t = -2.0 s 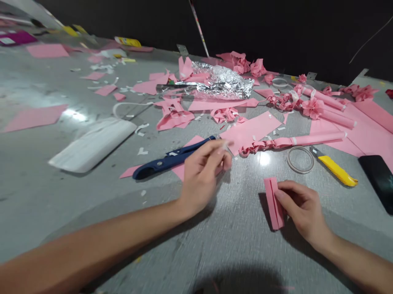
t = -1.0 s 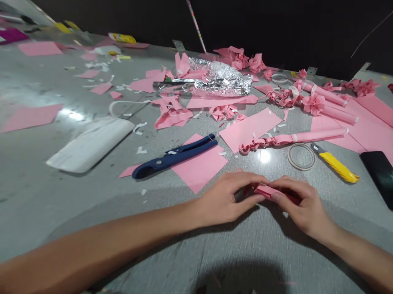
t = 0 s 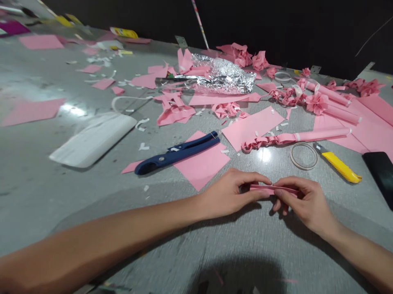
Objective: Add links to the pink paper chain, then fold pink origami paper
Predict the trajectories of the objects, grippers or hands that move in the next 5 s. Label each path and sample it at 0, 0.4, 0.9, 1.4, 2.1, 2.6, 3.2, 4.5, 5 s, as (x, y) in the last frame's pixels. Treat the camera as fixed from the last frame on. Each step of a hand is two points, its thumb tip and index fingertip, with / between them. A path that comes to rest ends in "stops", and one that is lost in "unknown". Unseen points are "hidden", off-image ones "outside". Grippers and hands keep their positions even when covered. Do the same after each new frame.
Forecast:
folded pink paper strip: (273, 189) (273, 189) (272, 188) (271, 191) (271, 188) (271, 198) (269, 191) stops
left hand: (269, 190)/(272, 191) (267, 186)/(270, 191) (269, 189)/(272, 191) (265, 186)/(269, 192) (263, 186)/(258, 199) (264, 197)/(259, 207) (259, 188)/(256, 197) (243, 146)/(240, 153) (247, 144)/(245, 148)
right hand: (273, 188)/(269, 190) (271, 190)/(267, 192) (272, 189)/(270, 189) (269, 190)/(267, 193) (272, 189)/(268, 197) (270, 199)/(267, 209) (278, 192)/(277, 207) (275, 193)/(272, 205) (275, 193)/(272, 206)

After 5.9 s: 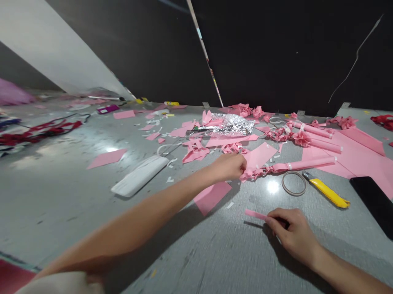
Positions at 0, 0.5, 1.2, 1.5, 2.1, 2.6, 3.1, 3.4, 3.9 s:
folded pink paper strip: (260, 216) (261, 215) (266, 210) (265, 209) (249, 240) stops
thin roll of white tape: (294, 183) (294, 183) (294, 183) (294, 183) (284, 188) (264, 211) (264, 212) (266, 213) (264, 216)
left hand: (236, 173)/(241, 177) (235, 173)/(238, 177) (261, 214)/(257, 217) (257, 207)/(248, 221) (252, 230)/(243, 235) (259, 224)/(260, 220) (259, 230)/(254, 226) (255, 228)/(260, 224) (258, 237)/(253, 228)
right hand: (266, 217)/(265, 231) (266, 218)/(265, 231) (273, 211)/(267, 215) (276, 207)/(274, 216) (284, 201)/(276, 198) (270, 230)/(262, 227) (272, 240)/(259, 232) (271, 239)/(260, 235) (273, 246)/(258, 239)

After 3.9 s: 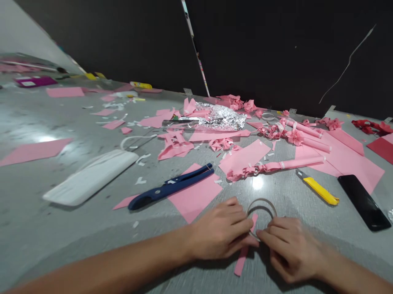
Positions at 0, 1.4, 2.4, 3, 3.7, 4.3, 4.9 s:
thin roll of white tape: (262, 218) (260, 222) (262, 217) (258, 219) (263, 211) stops
left hand: (258, 244)/(250, 233) (254, 239)/(249, 231) (256, 229)/(254, 226) (259, 248)/(244, 228) (253, 210)/(244, 218) (252, 216)/(252, 218) (251, 213)/(252, 210)
right hand: (271, 250)/(255, 244) (272, 248)/(255, 241) (273, 239)/(265, 240) (274, 243)/(257, 241) (278, 220)/(267, 216) (274, 222)/(265, 213) (275, 222)/(266, 220)

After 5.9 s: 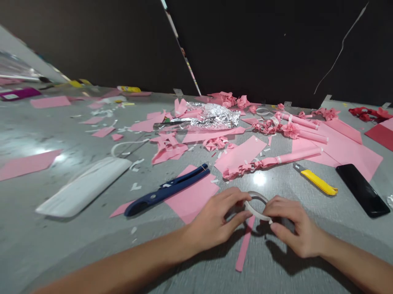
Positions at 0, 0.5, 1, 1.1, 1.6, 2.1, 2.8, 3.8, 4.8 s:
folded pink paper strip: (246, 243) (246, 243) (246, 243) (246, 243) (246, 243) (246, 243) (246, 243) (246, 243) (259, 238)
thin roll of white tape: (259, 207) (267, 200) (267, 201) (267, 200) (272, 198) (270, 200) (282, 183) (286, 178) (286, 178)
left hand: (250, 210)/(252, 202) (253, 219)/(266, 212) (255, 216)/(261, 218) (255, 216)/(260, 218) (255, 216)/(263, 209) (252, 221)/(260, 219) (245, 187)/(246, 190) (256, 216)/(268, 209) (262, 251)/(260, 241)
right hand: (270, 227)/(260, 227) (264, 215)/(259, 223) (263, 218)/(259, 222) (263, 218)/(260, 222) (264, 216)/(263, 223) (263, 220)/(261, 224) (276, 198)/(272, 198) (270, 208)/(269, 216) (269, 208)/(273, 218)

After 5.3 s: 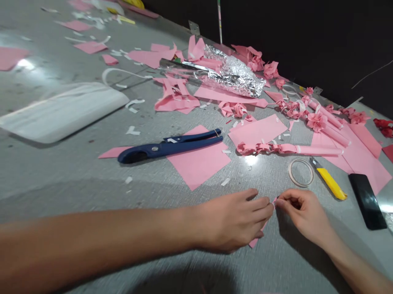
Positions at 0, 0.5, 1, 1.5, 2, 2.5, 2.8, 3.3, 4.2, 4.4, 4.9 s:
thin roll of white tape: (301, 172) (301, 172) (301, 172) (301, 172) (301, 172) (297, 176) (273, 196) (272, 199) (276, 196) (276, 196) (275, 193)
left hand: (262, 235)/(260, 225) (263, 234)/(264, 225) (265, 234)/(272, 223) (265, 233)/(274, 224) (259, 224)/(270, 226) (264, 205)/(272, 205) (270, 214)/(270, 207) (268, 217)/(265, 217) (269, 212)/(265, 210) (268, 214)/(264, 212) (266, 201)/(269, 203)
right hand: (276, 199)/(277, 211) (275, 201)/(276, 212) (277, 197)/(282, 202) (277, 197)/(281, 200) (293, 186)/(290, 185) (294, 188)/(289, 181) (280, 221)/(269, 215) (282, 223)/(270, 217) (283, 220)/(274, 214) (282, 220)/(272, 213) (285, 215)/(275, 207)

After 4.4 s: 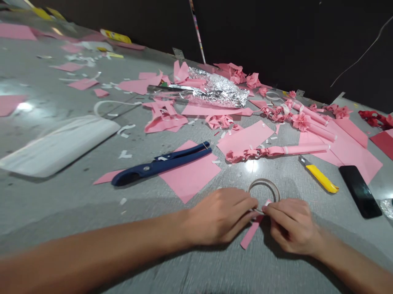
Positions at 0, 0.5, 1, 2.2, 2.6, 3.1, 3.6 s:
left hand: (256, 215)/(255, 214) (255, 203)/(258, 204) (252, 191)/(260, 188) (250, 194)/(255, 197) (246, 199)/(248, 201) (247, 200)/(249, 204) (249, 200)/(250, 204)
right hand: (274, 220)/(262, 214) (276, 214)/(264, 208) (279, 202)/(271, 200) (280, 209)/(270, 204) (273, 216)/(264, 209) (274, 215)/(265, 216) (274, 216)/(266, 215)

